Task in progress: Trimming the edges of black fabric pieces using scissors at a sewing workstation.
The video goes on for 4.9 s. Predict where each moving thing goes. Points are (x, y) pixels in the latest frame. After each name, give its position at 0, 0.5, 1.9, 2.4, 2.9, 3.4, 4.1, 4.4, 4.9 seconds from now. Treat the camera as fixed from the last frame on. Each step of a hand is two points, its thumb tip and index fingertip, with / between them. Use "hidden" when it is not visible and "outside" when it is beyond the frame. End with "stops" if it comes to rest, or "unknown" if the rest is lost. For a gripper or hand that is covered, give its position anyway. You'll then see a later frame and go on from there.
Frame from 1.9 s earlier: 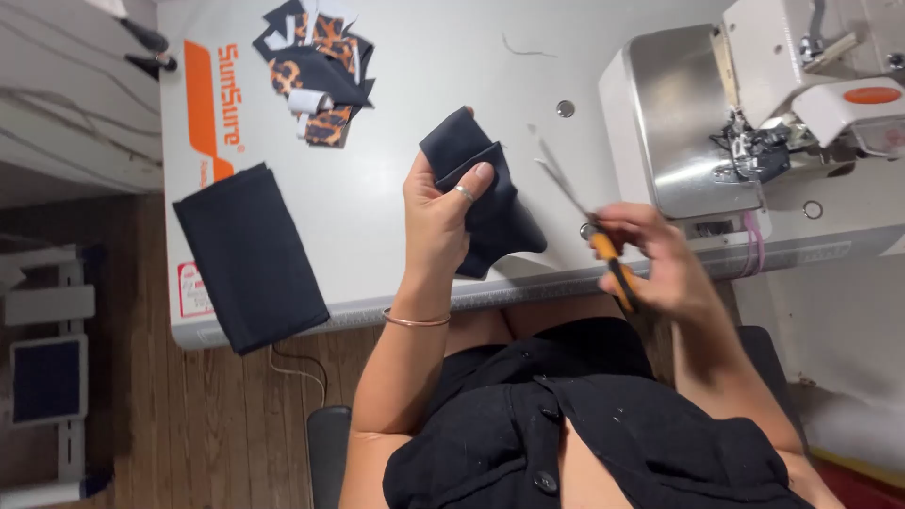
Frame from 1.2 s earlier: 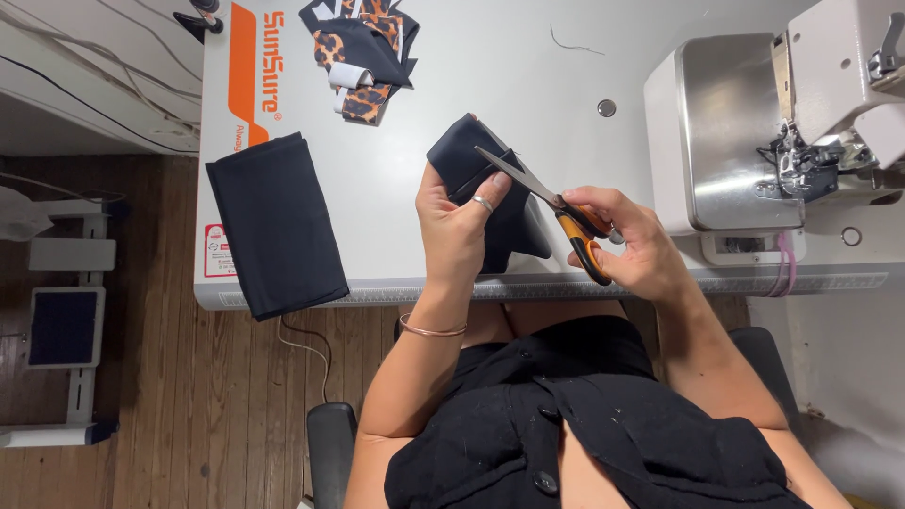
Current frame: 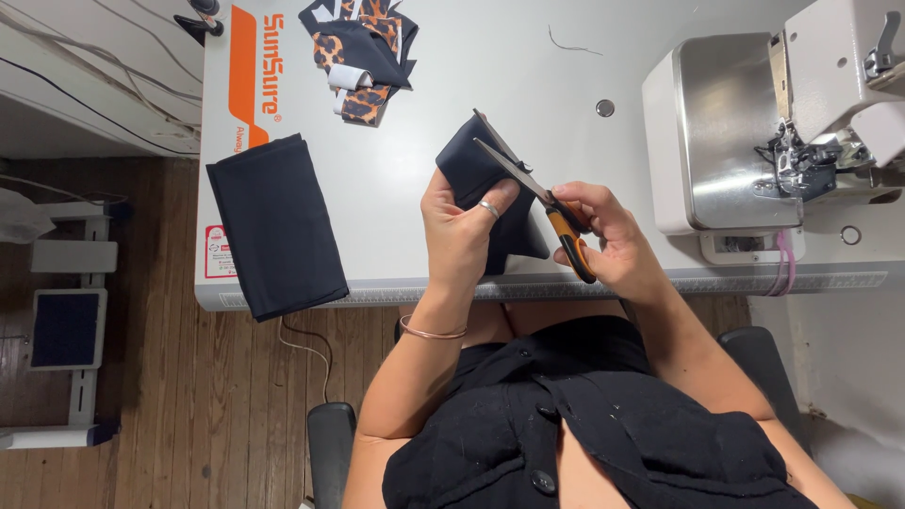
orange-handled scissors: (550, 204) (616, 152) (403, 103) (546, 232) (513, 234) (509, 237) (524, 211) (547, 215) (563, 226)
sewn black fabric piece: (491, 191) (487, 185) (493, 214) (467, 167) (449, 196) (441, 201) (464, 179) (472, 182) (481, 162)
left hand: (517, 176)/(493, 161) (503, 169)/(479, 152) (482, 189)/(491, 197) (475, 186)/(464, 158) (491, 217)/(460, 174) (480, 224)/(448, 174) (482, 183)/(460, 138) (474, 162)/(461, 151) (500, 145)/(478, 128)
right hand: (551, 256)/(556, 189) (575, 206)/(597, 140) (466, 112)/(388, 87) (556, 287)/(553, 209) (525, 283)/(508, 219) (522, 287)/(505, 226) (540, 262)/(525, 209) (562, 261)/(547, 214) (575, 270)/(562, 220)

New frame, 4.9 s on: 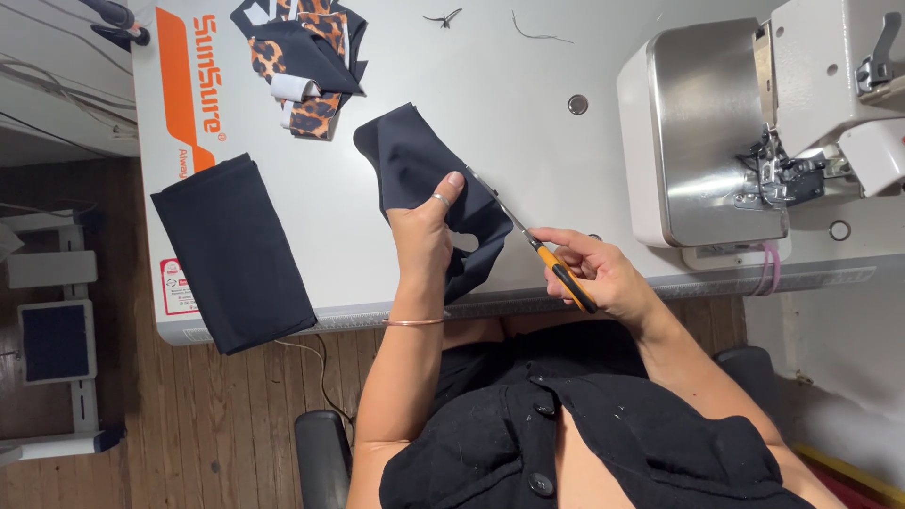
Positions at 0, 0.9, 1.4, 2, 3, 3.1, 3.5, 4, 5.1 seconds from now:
orange-handled scissors: (534, 243) (532, 247) (541, 247) (549, 251) (539, 246) (539, 247) (543, 255) (538, 261) (518, 141)
left hand: (457, 167)/(433, 148) (460, 176)/(440, 162) (459, 177)/(437, 161) (465, 172)/(444, 163) (465, 182)/(438, 161) (460, 181)/(434, 159) (465, 189)/(437, 164) (469, 198)/(437, 167) (405, 172)/(408, 157)
right hand: (548, 292)/(533, 236) (532, 288)/(527, 231) (540, 285)/(530, 230) (540, 282)/(532, 234) (536, 280)/(529, 226) (537, 281)/(529, 226) (543, 286)/(533, 233) (534, 287)/(527, 232) (535, 164)/(538, 139)

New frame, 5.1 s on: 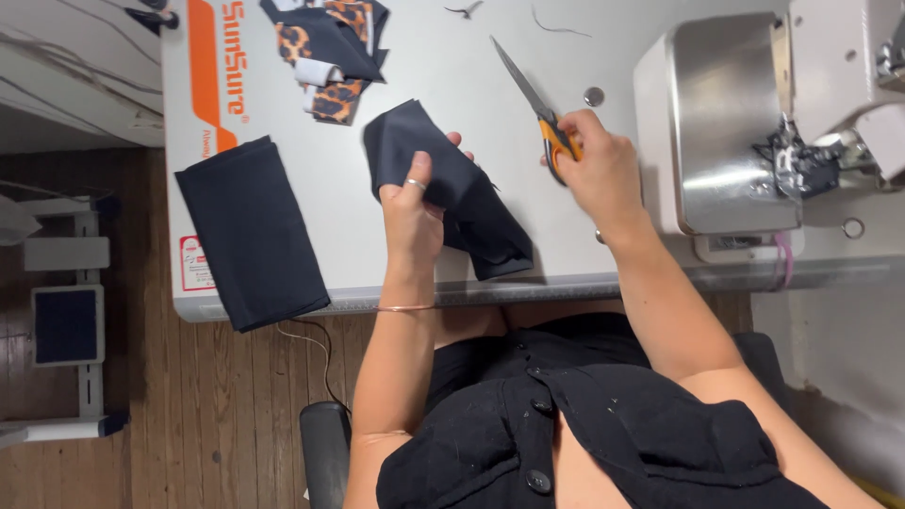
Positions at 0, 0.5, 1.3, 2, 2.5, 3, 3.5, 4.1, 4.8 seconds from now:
orange-handled scissors: (547, 120) (494, 175) (494, 175) (542, 127) (485, 225) (475, 225) (516, 163) (548, 111) (548, 111)
sewn black fabric piece: (450, 181) (436, 185) (448, 248) (430, 230) (439, 230) (429, 223) (422, 232) (387, 245) (422, 215)
black thread scrap: hidden hidden (477, 185) (477, 185) (477, 185) (477, 185) (477, 185) (473, 178) outside
left hand: (430, 154)/(433, 140) (356, 174)/(410, 135) (415, 197)/(435, 176) (405, 176)/(401, 169) (417, 186)/(403, 181) (422, 196)/(378, 168) (402, 205)/(342, 177) (362, 211)/(325, 200) (435, 184)/(429, 141)
right hand: (555, 157)/(559, 131) (461, 180)/(458, 173) (490, 89)/(464, 86) (565, 164)/(574, 132) (513, 270)/(495, 199) (499, 268)/(479, 200) (524, 201)/(528, 159) (478, 168)/(477, 173) (466, 127)/(411, 187)

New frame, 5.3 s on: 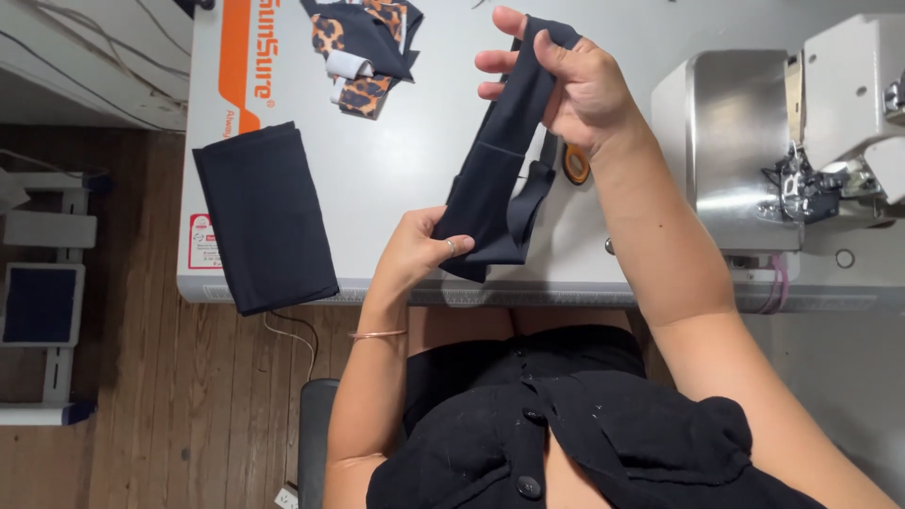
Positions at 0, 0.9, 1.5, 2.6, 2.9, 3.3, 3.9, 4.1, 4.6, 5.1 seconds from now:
orange-handled scissors: (575, 161) (575, 161) (563, 134) (554, 229) (551, 227) (547, 225) (556, 226) (582, 186) (610, 184) outside
sewn black fabric piece: (502, 156) (472, 163) (477, 196) (463, 190) (461, 189) (460, 189) (456, 189) (461, 189) (499, 194) (564, 239)
left hand: (470, 240)/(467, 239) (485, 180)/(506, 178) (472, 172)/(461, 153) (495, 182)/(444, 146) (492, 184)/(442, 145) (487, 186)/(430, 139) (478, 184)/(415, 132) (470, 182)/(413, 132) (381, 158)/(478, 108) (603, 213)/(595, 204)
right hand: (538, 32)/(498, 23) (433, 97)/(495, 133) (590, 157)/(593, 145) (578, 277)/(559, 218) (576, 277)/(558, 219) (574, 268)/(555, 215) (581, 252)/(558, 217) (593, 227)/(595, 184) (611, 228)/(617, 201) outside

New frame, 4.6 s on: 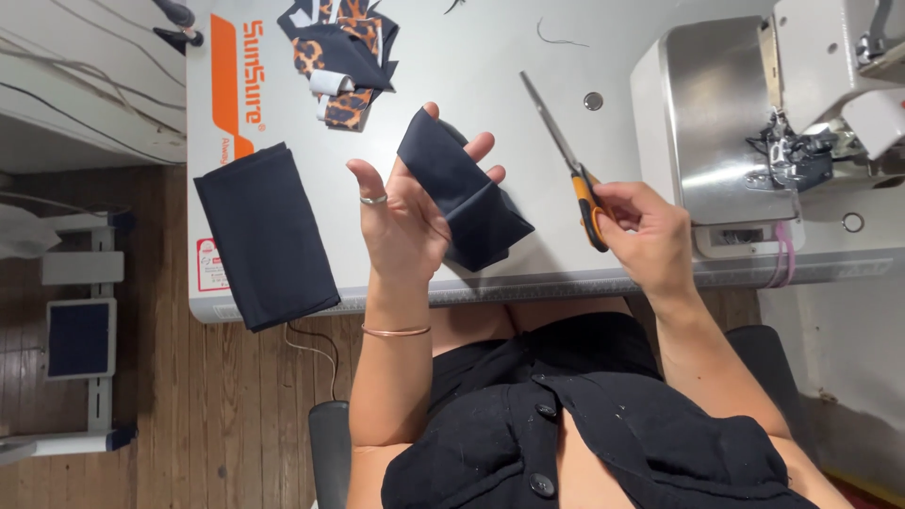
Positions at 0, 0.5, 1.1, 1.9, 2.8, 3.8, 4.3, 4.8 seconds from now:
orange-handled scissors: (577, 171) outside outside outside hidden hidden hidden hidden
sewn black fabric piece: (464, 191) (542, 230) (633, 222) (494, 197) (473, 167) (461, 199) stops
left hand: (344, 168)/(436, 111) (579, 200)/(571, 193) (634, 240)/(668, 185) (467, 139)/(460, 87) (486, 265)/(496, 217) (432, 163)/(428, 129) (447, 185)/(418, 139) (452, 176)/(416, 134)
right hand: (591, 214)/(594, 187) outside outside (530, 263)/(508, 244) (534, 63)/(461, 68) unknown

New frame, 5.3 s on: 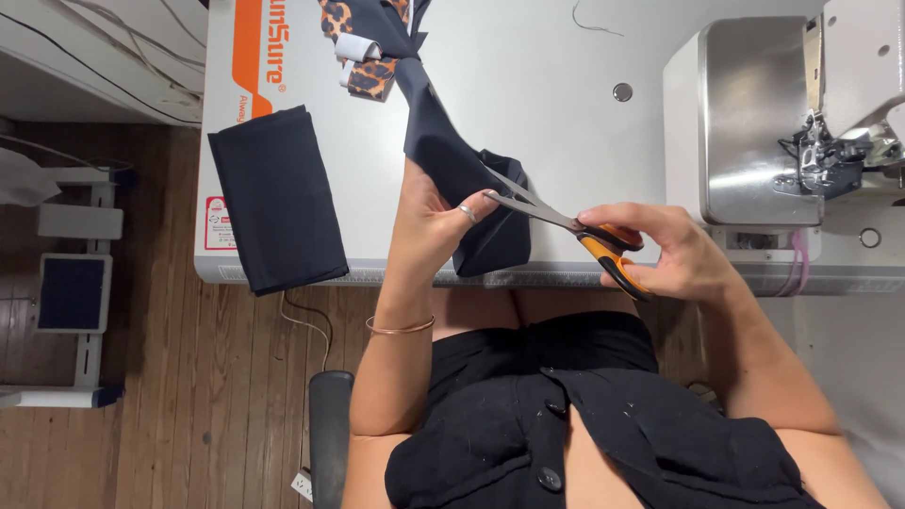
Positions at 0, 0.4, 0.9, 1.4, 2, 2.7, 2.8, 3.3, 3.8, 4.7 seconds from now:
orange-handled scissors: (577, 226) (562, 224) (558, 222) (555, 223) (540, 217) (545, 220) (545, 220) (533, 219) (537, 219) (519, 224)
sewn black fabric piece: (458, 177) (453, 187) (452, 188) (452, 189) (449, 192) (443, 196) stops
left hand: (497, 189)/(461, 148) (499, 196)/(458, 162) (492, 197)/(451, 165) (487, 196)/(442, 160) (485, 200)/(432, 159) (480, 200)/(436, 170) (478, 199)/(432, 168) (478, 205)/(431, 163) (479, 203)/(438, 164) (456, 201)/(427, 188)
right hand: (599, 280)/(584, 221) (589, 271)/(567, 217) (582, 268)/(558, 216) (574, 266)/(555, 214) (561, 266)/(541, 210) (565, 256)/(541, 211) (566, 260)/(543, 213) (557, 264)/(533, 212) (558, 256)/(532, 212) (537, 269)/(522, 220)

